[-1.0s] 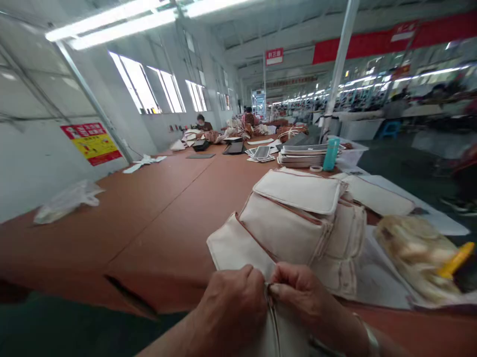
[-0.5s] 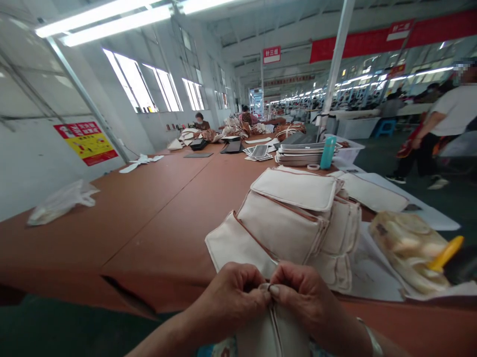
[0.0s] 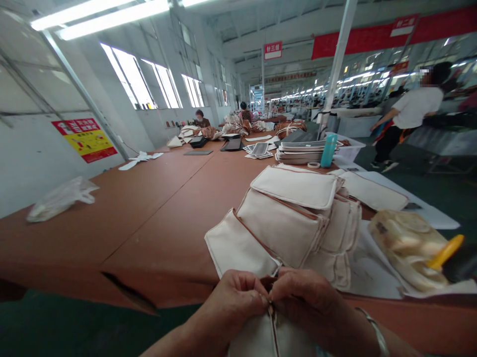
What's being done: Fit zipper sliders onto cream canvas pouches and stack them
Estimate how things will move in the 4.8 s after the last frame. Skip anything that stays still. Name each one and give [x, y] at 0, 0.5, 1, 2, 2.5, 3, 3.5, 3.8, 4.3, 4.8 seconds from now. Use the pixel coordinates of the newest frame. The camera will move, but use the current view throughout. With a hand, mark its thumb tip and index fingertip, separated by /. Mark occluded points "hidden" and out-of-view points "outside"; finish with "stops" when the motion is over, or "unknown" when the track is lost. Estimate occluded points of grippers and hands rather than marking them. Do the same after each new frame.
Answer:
cream canvas pouch: [270, 337] [268, 340] [277, 337] [278, 332] [282, 337] [280, 341] [286, 353] [273, 345] [270, 339] [274, 338]
left hand: [268, 308]/[268, 310] [273, 296]/[264, 305] [268, 298]/[263, 311] [264, 299]/[264, 305] [256, 302]/[260, 306] [262, 299]/[266, 310] [255, 318]/[266, 318] [262, 286]/[264, 306] [265, 302]/[250, 312] [282, 301]/[279, 310]
right hand: [279, 302]/[277, 314] [288, 314]/[274, 304] [287, 304]/[301, 322] [286, 297]/[296, 314] [278, 321]/[270, 309] [274, 317]/[271, 319] [278, 319]/[275, 330] [278, 316]/[276, 326] [289, 325]/[284, 305] [285, 307]/[288, 307]

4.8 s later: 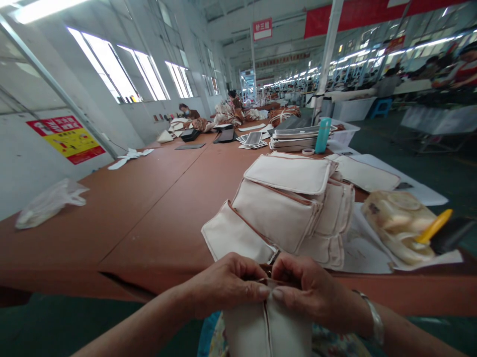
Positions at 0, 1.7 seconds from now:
yellow-handled tool: [434, 227] [454, 216]
right hand: [277, 294]/[281, 294] [432, 214]/[439, 224]

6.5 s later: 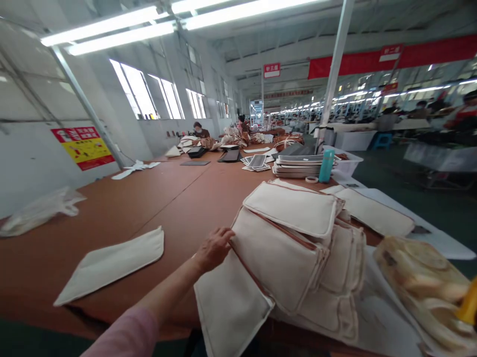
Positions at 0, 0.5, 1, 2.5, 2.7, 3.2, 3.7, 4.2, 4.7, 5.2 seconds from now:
cream canvas pouch: [230, 302] [220, 306] outside outside outside outside outside outside outside outside
left hand: [232, 250]/[236, 240] [253, 293]/[252, 295] outside outside [249, 351]/outside [259, 315]/outside outside outside outside outside

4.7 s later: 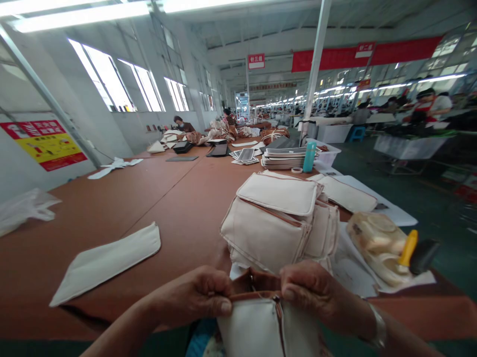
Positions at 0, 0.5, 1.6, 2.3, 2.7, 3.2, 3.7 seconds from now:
cream canvas pouch: [268, 325] [268, 328] [254, 355] outside [266, 354] [265, 343] [260, 340]
left hand: [236, 312]/[228, 317] [226, 333]/[211, 326] [250, 343]/[244, 315] [251, 325]/[245, 327] [271, 325]/[251, 317] [258, 309]/[258, 316] [260, 296]/[259, 320]
right hand: [284, 290]/[300, 308] [279, 281]/[299, 294] [258, 323]/[276, 332] [259, 321]/[268, 324] [267, 311]/[269, 314] [264, 304]/[271, 308] [270, 312]/[266, 320]

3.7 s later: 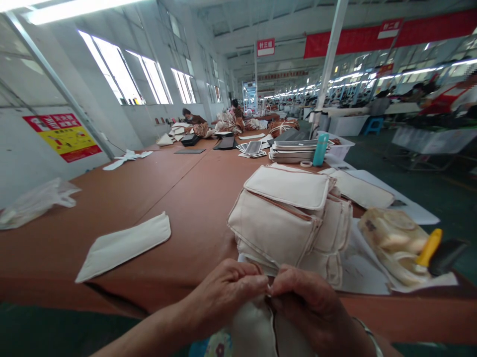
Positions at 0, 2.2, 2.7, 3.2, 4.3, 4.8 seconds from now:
cream canvas pouch: [268, 329] [290, 161] [358, 187] stops
cream canvas pouch: [287, 187] [287, 187] [287, 187] [283, 180] [190, 219] [255, 303]
cream canvas pouch: hidden hidden [292, 164] [285, 158] [292, 127] [301, 215]
right hand: [279, 303]/[275, 311] [366, 137]/[355, 141] [327, 176]/[329, 177] [305, 159]/[308, 161] [310, 100]/[299, 111] [289, 256]/[279, 227]

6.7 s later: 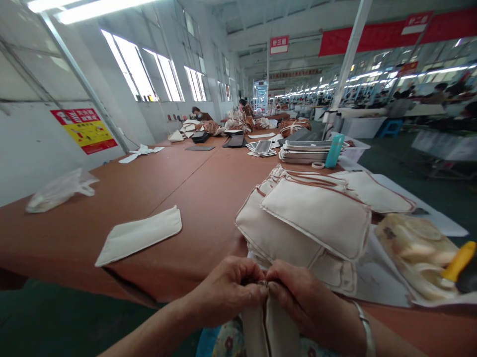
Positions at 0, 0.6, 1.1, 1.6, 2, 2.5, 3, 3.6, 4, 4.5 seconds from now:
cream canvas pouch: [270, 329] [275, 331] [280, 327] [280, 330] [279, 335] [279, 336] [280, 340] [273, 342] [273, 348] [283, 348]
left hand: [266, 294]/[261, 294] [264, 294]/[268, 300] [267, 294]/[267, 302] [276, 294]/[270, 300] [263, 294]/[269, 303] [266, 299]/[265, 302] [267, 302]/[269, 306] [270, 289]/[271, 311] [283, 304]/[260, 321] [284, 309]/[260, 322]
right hand: [272, 285]/[271, 294] [285, 293]/[272, 299] [276, 280]/[285, 292] [278, 293]/[286, 299] [273, 293]/[283, 303] [277, 296]/[285, 303] [276, 299]/[284, 304] [286, 308]/[280, 317] [293, 327]/[285, 322] [285, 316]/[297, 324]

